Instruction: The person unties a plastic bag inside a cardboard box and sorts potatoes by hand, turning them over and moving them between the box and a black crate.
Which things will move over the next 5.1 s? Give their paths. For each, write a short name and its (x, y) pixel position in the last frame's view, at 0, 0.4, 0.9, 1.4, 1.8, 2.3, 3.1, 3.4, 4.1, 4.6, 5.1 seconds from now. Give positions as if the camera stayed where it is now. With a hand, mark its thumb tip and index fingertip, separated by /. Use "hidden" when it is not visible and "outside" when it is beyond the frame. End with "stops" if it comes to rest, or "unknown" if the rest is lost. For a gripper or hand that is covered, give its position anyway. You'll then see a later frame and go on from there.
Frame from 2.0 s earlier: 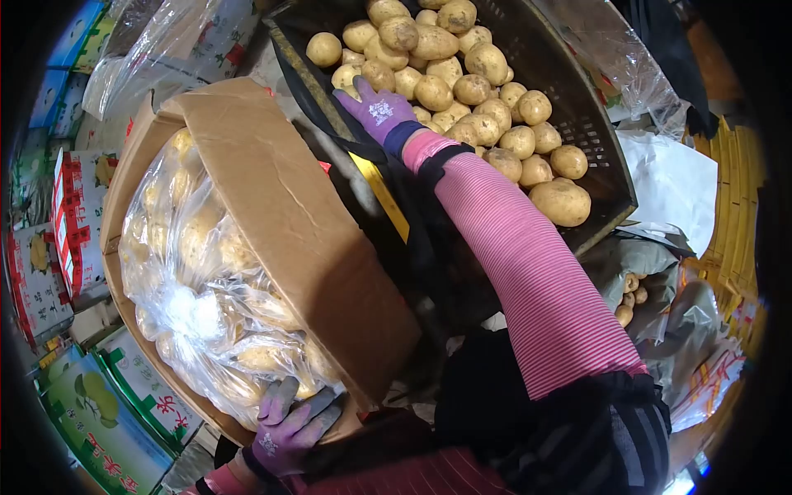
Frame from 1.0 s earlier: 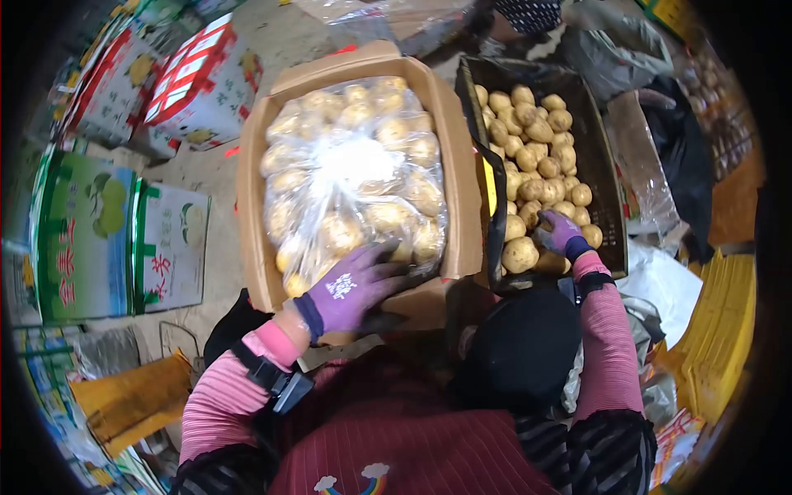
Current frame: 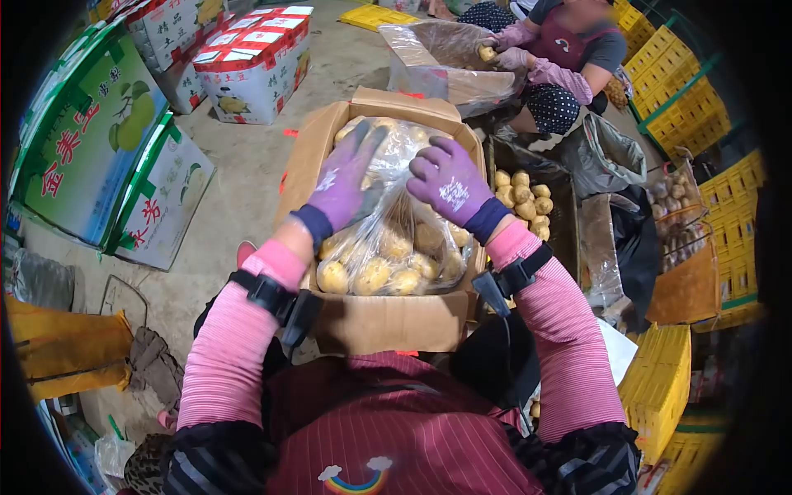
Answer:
clear plastic bag: (390, 204) (395, 208) (384, 203) (375, 203) (387, 198) (367, 234) (378, 242) (384, 227) (396, 226) (374, 235) (378, 240)
left hand: (382, 178)/(381, 131) (395, 154)/(400, 144) (386, 130)/(392, 97) (265, 149)/(266, 145) (391, 248)/(409, 208) (239, 339)/(249, 332) (326, 380)/(328, 372) (289, 335)/(291, 327) (433, 274)/(433, 253) (298, 174)/(290, 166) (334, 106)/(340, 96)
right hand: (422, 185)/(419, 185) (469, 183)/(474, 165) (445, 189)/(442, 184) (496, 241)/(496, 236) (450, 278)/(457, 216) (468, 421)/(463, 416) (481, 352)/(472, 335) (480, 323)/(482, 312) (487, 180)/(508, 150) (473, 182)/(481, 177) (468, 135)/(476, 129)

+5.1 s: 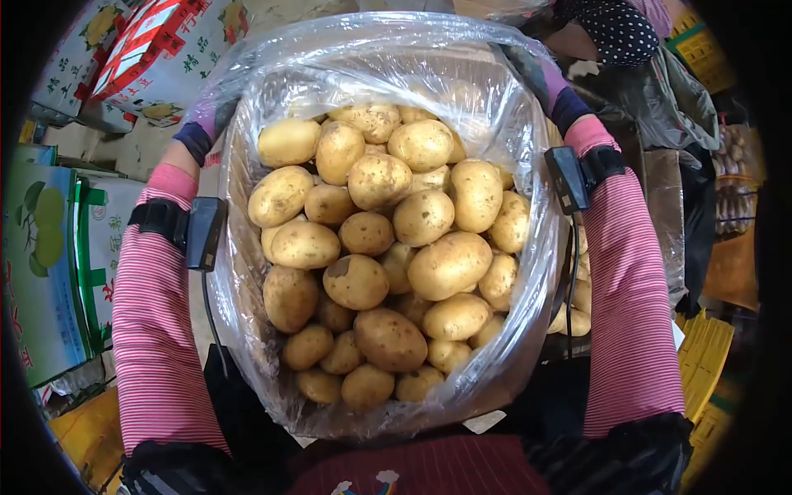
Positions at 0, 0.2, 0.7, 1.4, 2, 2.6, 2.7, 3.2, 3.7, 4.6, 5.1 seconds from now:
brown cardboard box: (386, 241) (389, 243) (388, 251) (387, 274) (389, 248) stops
potato with a dark patch: (356, 282) (356, 282) (356, 282) (356, 282) (356, 282) (347, 169) (350, 167) (432, 264) (426, 277) (546, 202) hidden
left hand: (247, 86)/(255, 63) (261, 84)/(267, 63) (254, 268)/(276, 253) (370, 482)/(349, 464) (377, 433)/(380, 423) (478, 298)/(453, 223) (489, 280)/(458, 212) (591, 458)/(596, 401) (555, 447)/(556, 397) (449, 408)/(440, 361) (474, 347)/(464, 287)
right hand: (499, 72)/(509, 60) (496, 80)/(502, 68) (534, 207)/(514, 193) (512, 386)/(497, 369) (480, 440)/(486, 418) (527, 420)/(523, 394) (537, 415)/(535, 386) (545, 437)/(578, 369) (541, 433)/(591, 412) (638, 345)/(632, 299) (637, 328)/(625, 292)

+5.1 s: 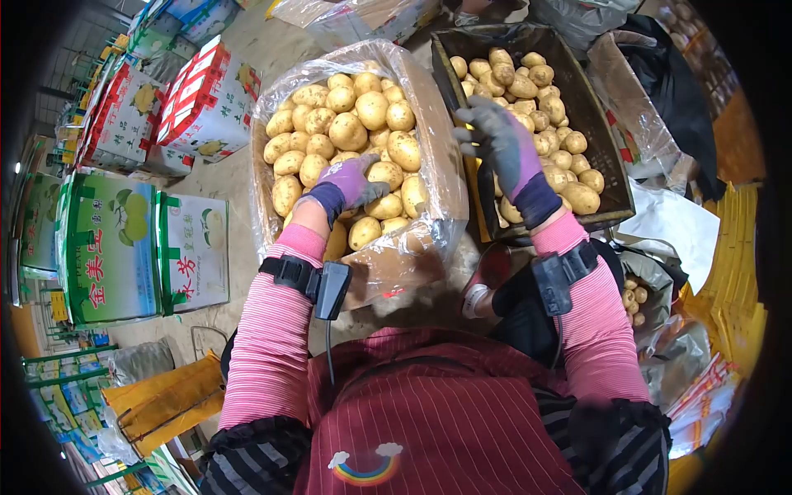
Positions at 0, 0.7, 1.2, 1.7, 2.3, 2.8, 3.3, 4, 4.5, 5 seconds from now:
smooth oval potato: (382, 176) (443, 140) hidden hidden hidden hidden hidden hidden hidden hidden
large speckled potato: (403, 150) (403, 150) (404, 155) (374, 177) (506, 97) hidden hidden hidden hidden hidden
oblong yellow potato: (400, 116) (400, 116) (400, 116) (400, 116) (399, 119) (380, 141) (463, 127) hidden hidden hidden
plump yellow potato: (371, 110) (371, 110) (371, 110) (371, 110) (371, 110) (371, 110) (371, 110) (371, 125) (424, 150) hidden
left hand: (384, 188)/(374, 157) (345, 152)/(367, 152) (400, 166)/(405, 128) (350, 159)/(388, 167) (397, 127)/(385, 97) (370, 140)/(372, 122) (342, 127)/(353, 124) (354, 98)/(379, 100) (355, 158)/(379, 167) (366, 144)/(358, 111)
right hand: (476, 112)/(471, 103) (466, 134)/(443, 147) (483, 107)/(473, 106) (428, 154)/(417, 146) (522, 96)/(501, 99) (444, 135)/(445, 104) (489, 111)/(462, 118) (433, 135)/(434, 107) (425, 148)/(434, 122) (476, 93)/(469, 92)

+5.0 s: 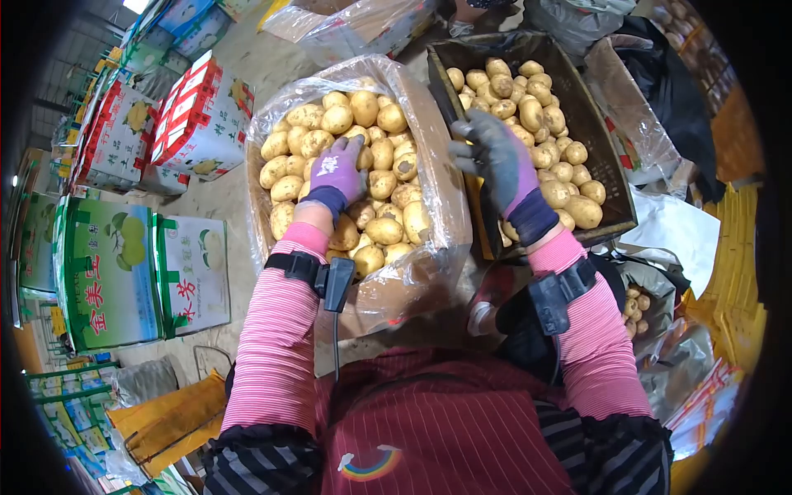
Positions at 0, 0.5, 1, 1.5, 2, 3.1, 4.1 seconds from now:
plump tan potato: (353, 158) (401, 199) hidden hidden hidden hidden hidden
large brownish potato: (342, 231) (341, 231) (339, 230) (329, 223) (421, 180) hidden hidden
left hand: (365, 168)/(356, 134) (359, 183)/(390, 190) (335, 248)/(344, 201) (317, 209)/(314, 216) (357, 208)/(367, 183) (358, 209)/(397, 217) (399, 235)/(366, 183)
right hand: (482, 116)/(472, 113) (398, 227)/(403, 149) (486, 109)/(471, 105) (421, 178)/(420, 159) (437, 183)/(410, 168) (456, 182)/(431, 161) (425, 189)/(421, 156)

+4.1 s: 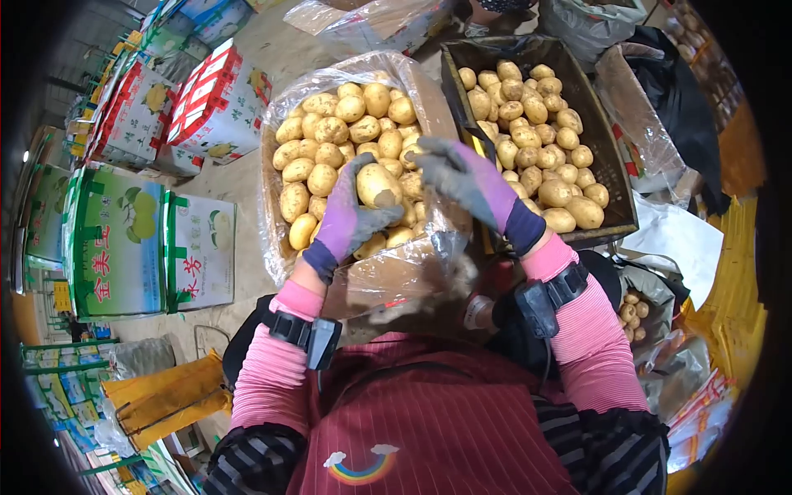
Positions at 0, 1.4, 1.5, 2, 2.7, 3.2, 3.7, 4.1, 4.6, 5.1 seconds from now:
oval yellow potato: hidden (395, 208) (403, 188) (453, 146) hidden hidden hidden hidden hidden hidden
blemished yellow potato: hidden hidden hidden (336, 251) (362, 244) (366, 225) (426, 176) (429, 168) (644, 274) hidden
scuffed oval potato: hidden hidden hidden hidden hidden hidden (337, 248) (336, 235) (298, 251) (376, 282)
left hand: (400, 213)/(372, 165) (381, 213)/(382, 193) (373, 202)/(365, 165) (337, 187)/(340, 174) (377, 244)/(375, 234) (343, 220)/(358, 204) (326, 247)/(309, 228) (362, 246)/(329, 228) (279, 248)/(290, 224) (340, 285)/(362, 240)
right hand: (425, 170)/(424, 142) (392, 224)/(392, 193) (422, 169)/(402, 188) (459, 136)/(438, 142) (464, 133)/(451, 130) (394, 235)/(387, 191) (448, 147)/(413, 174) (446, 144)/(432, 140) (654, 259)/(643, 255) (640, 273)/(648, 234)

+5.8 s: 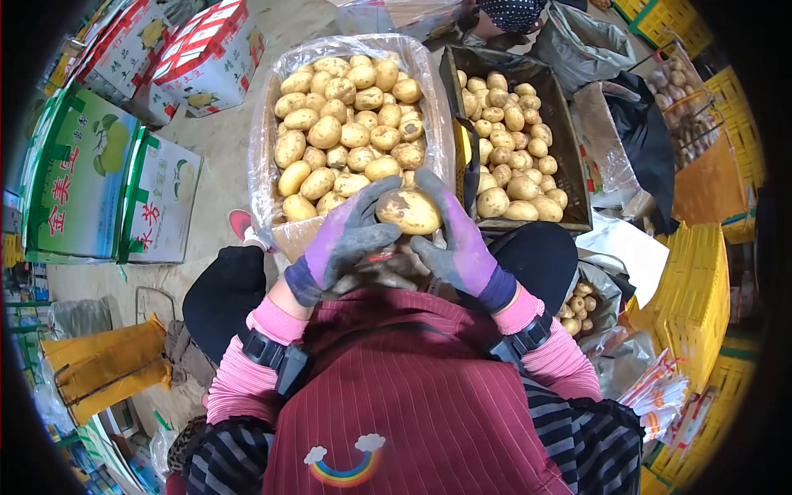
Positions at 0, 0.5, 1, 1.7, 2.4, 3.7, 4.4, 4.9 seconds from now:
scuffed oval potato: (408, 212) (498, 139) hidden hidden hidden hidden hidden hidden
long yellow potato: (295, 177) (295, 177) (285, 170) (367, 147) hidden hidden hidden hidden
speckled yellow potato: (317, 184) (317, 184) (317, 184) (317, 184) (344, 155) hidden hidden hidden
rounded yellow potato: (298, 208) (298, 208) (298, 208) (298, 208) hidden (310, 203) (337, 188) (425, 120)
left hand: (392, 226)/(396, 184) (269, 177)/(273, 165) (297, 175)/(301, 155) (326, 144)/(326, 135) (329, 150)/(347, 153) (317, 201)/(301, 192) (332, 164)/(343, 176) (326, 123)/(321, 129)
right hand: (419, 239)/(422, 178) (503, 145)/(492, 139) (418, 109)/(415, 103) (373, 155)/(369, 132) (369, 172)/(367, 130) (408, 134)/(405, 116) (380, 182)/(370, 156) (440, 113)/(423, 115)

